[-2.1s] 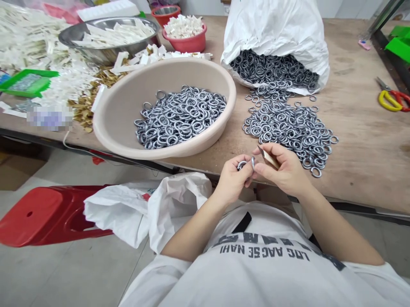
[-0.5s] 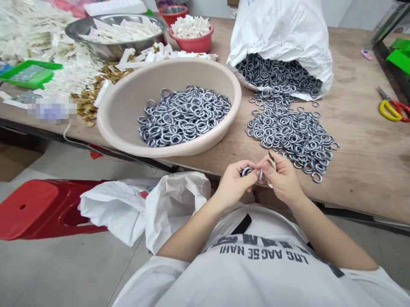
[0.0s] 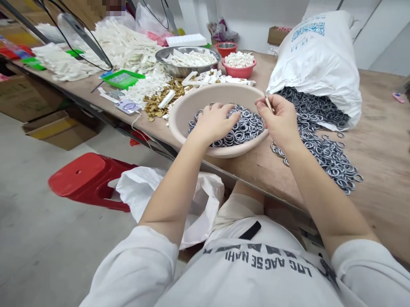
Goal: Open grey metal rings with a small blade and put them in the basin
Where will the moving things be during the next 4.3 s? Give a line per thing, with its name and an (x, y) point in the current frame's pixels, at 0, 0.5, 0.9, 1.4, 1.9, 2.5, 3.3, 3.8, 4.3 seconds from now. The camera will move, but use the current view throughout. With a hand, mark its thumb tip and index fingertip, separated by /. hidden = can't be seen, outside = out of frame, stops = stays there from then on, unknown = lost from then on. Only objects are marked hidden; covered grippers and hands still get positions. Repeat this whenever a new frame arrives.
small blade with pale handle: (268, 104) (324, 170) (309, 173) (315, 170) (308, 173) (307, 182) (309, 186) (299, 186) (296, 187)
bunch of grey metal rings: hidden hidden hidden hidden (287, 169) (295, 177) (296, 176) (290, 177) (291, 179)
left hand: (240, 112)/(237, 109) (249, 138)/(249, 126) (256, 124)/(255, 114) (284, 157)/(286, 156) (290, 169)/(288, 167) (299, 183)/(299, 179) (295, 172)/(292, 182) (294, 168)/(286, 182) (294, 169)/(286, 181)
right hand: (258, 101)/(257, 107) (314, 166)/(311, 164) (302, 169)/(301, 168) (308, 167)/(307, 167) (299, 168)/(297, 171) (298, 180)/(299, 180) (296, 184)/(297, 182) (294, 187)/(295, 189) (292, 191)/(300, 199)

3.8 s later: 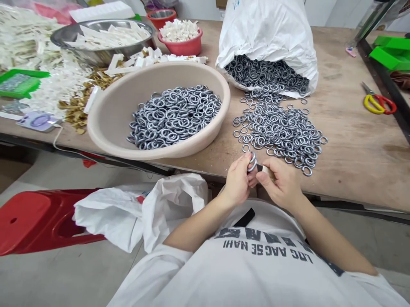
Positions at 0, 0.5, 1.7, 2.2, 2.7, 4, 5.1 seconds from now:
small blade with pale handle: (263, 169) (260, 170) (263, 172) (268, 155) (249, 149) (251, 172) (272, 159)
bunch of grey metal rings: (252, 162) (254, 163) (255, 169) (259, 180) (223, 161) (248, 166) (255, 158)
left hand: (253, 151)/(250, 168) (254, 152)/(251, 167) (254, 159)/(255, 174) (256, 167)/(257, 182) (225, 152)/(229, 156) (247, 154)/(245, 170) (256, 156)/(256, 163)
right hand: (257, 172)/(261, 172) (256, 176)/(267, 182) (260, 174)/(263, 178) (266, 160)/(272, 171) (250, 151)/(251, 151) (245, 175)/(256, 182) (255, 165)/(265, 164)

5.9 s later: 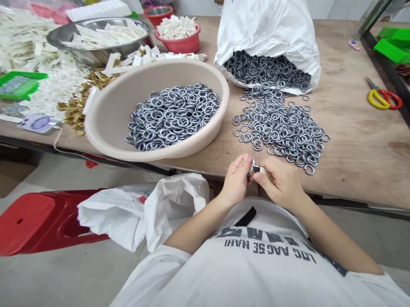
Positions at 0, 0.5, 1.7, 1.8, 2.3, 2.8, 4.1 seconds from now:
small blade with pale handle: (259, 170) (264, 148) (278, 162) (274, 161) (267, 159) (259, 166) (253, 171)
bunch of grey metal rings: (251, 167) (252, 176) (261, 165) (261, 167) (253, 172) (251, 168) (248, 165)
left hand: (249, 153)/(250, 169) (247, 160)/(250, 177) (258, 158)/(261, 167) (258, 157)/(261, 168) (257, 156)/(258, 168) (252, 154)/(253, 168) (247, 156)/(248, 170)
right hand: (254, 174)/(263, 178) (260, 152)/(266, 160) (259, 169)/(263, 157) (259, 168)/(261, 157) (256, 159)/(256, 158) (255, 171)/(260, 181) (251, 176)/(259, 182)

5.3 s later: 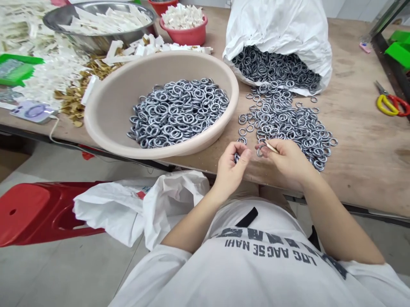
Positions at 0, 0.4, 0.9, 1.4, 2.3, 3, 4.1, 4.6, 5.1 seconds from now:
small blade with pale handle: (271, 148) (270, 160) (258, 168) (243, 141) (272, 160) (276, 148) (267, 166) (263, 169) (263, 143)
bunch of grey metal rings: (237, 158) (255, 176) (254, 169) (226, 165) (254, 165) (259, 181) (253, 174) (252, 174) (243, 170)
left hand: (250, 151)/(248, 154) (262, 157)/(262, 166) (257, 156)/(254, 167) (229, 156)/(232, 151) (259, 151)/(257, 163) (259, 163)/(258, 178) (256, 161)/(256, 171) (256, 162)/(254, 171) (247, 163)/(246, 167)
right hand: (260, 148)/(259, 151) (259, 161)/(257, 156) (256, 169)/(262, 177) (243, 144)/(244, 136) (264, 161)/(266, 167) (271, 148)/(275, 161) (263, 169)/(270, 174) (258, 175)/(270, 184) (262, 146)/(266, 144)

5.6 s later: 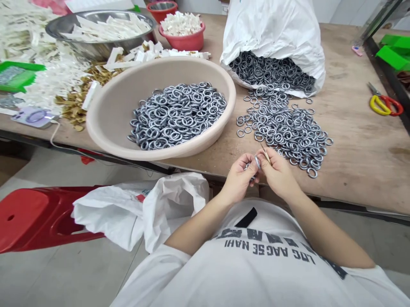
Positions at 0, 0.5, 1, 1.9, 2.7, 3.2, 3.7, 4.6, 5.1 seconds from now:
small blade with pale handle: (266, 154) (274, 151) (265, 158) (285, 164) (274, 156) (267, 152) (264, 148) (262, 171) (259, 139)
bunch of grey metal rings: (252, 171) (258, 171) (256, 176) (248, 166) (255, 170) (263, 179) (237, 165) (252, 171) (247, 170)
left hand: (258, 159)/(256, 165) (261, 158)/(259, 169) (262, 164)/(258, 175) (255, 156)/(257, 159) (259, 161)/(261, 166) (263, 169)/(265, 175) (244, 159)/(239, 158) (259, 160)/(256, 167) (252, 162)/(249, 170)
right hand: (257, 154)/(257, 162) (268, 155)/(264, 158) (264, 160)/(269, 170) (270, 153)/(274, 165) (265, 162)/(263, 160) (265, 157)/(268, 166) (256, 148)/(258, 154) (257, 177)/(267, 180) (257, 143)/(263, 140)

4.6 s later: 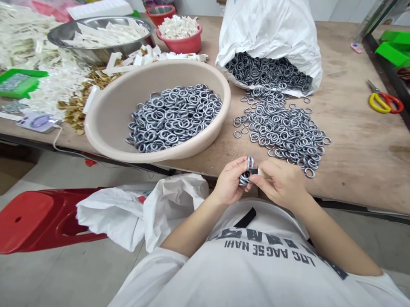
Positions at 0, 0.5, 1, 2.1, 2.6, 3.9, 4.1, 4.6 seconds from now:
small blade with pale handle: (257, 171) (255, 139) (264, 154) (266, 172) (264, 170) (209, 86) (211, 99) (243, 137)
bunch of grey metal rings: (247, 172) (241, 171) (245, 164) (246, 175) (247, 171) hidden hidden hidden
left hand: (253, 161)/(251, 168) (246, 163)/(244, 171) (248, 157)/(251, 155) (252, 166)/(254, 171) (254, 163)/(255, 165) (181, 104)/(163, 88) (181, 114)/(172, 113) (226, 135)/(232, 150)
right hand: (251, 178)/(262, 180) (253, 144)/(259, 141) (256, 151)/(255, 158) (259, 169)/(251, 162) (253, 172)/(249, 157) (190, 81)/(194, 87) (193, 101)/(199, 103) (226, 142)/(224, 129)

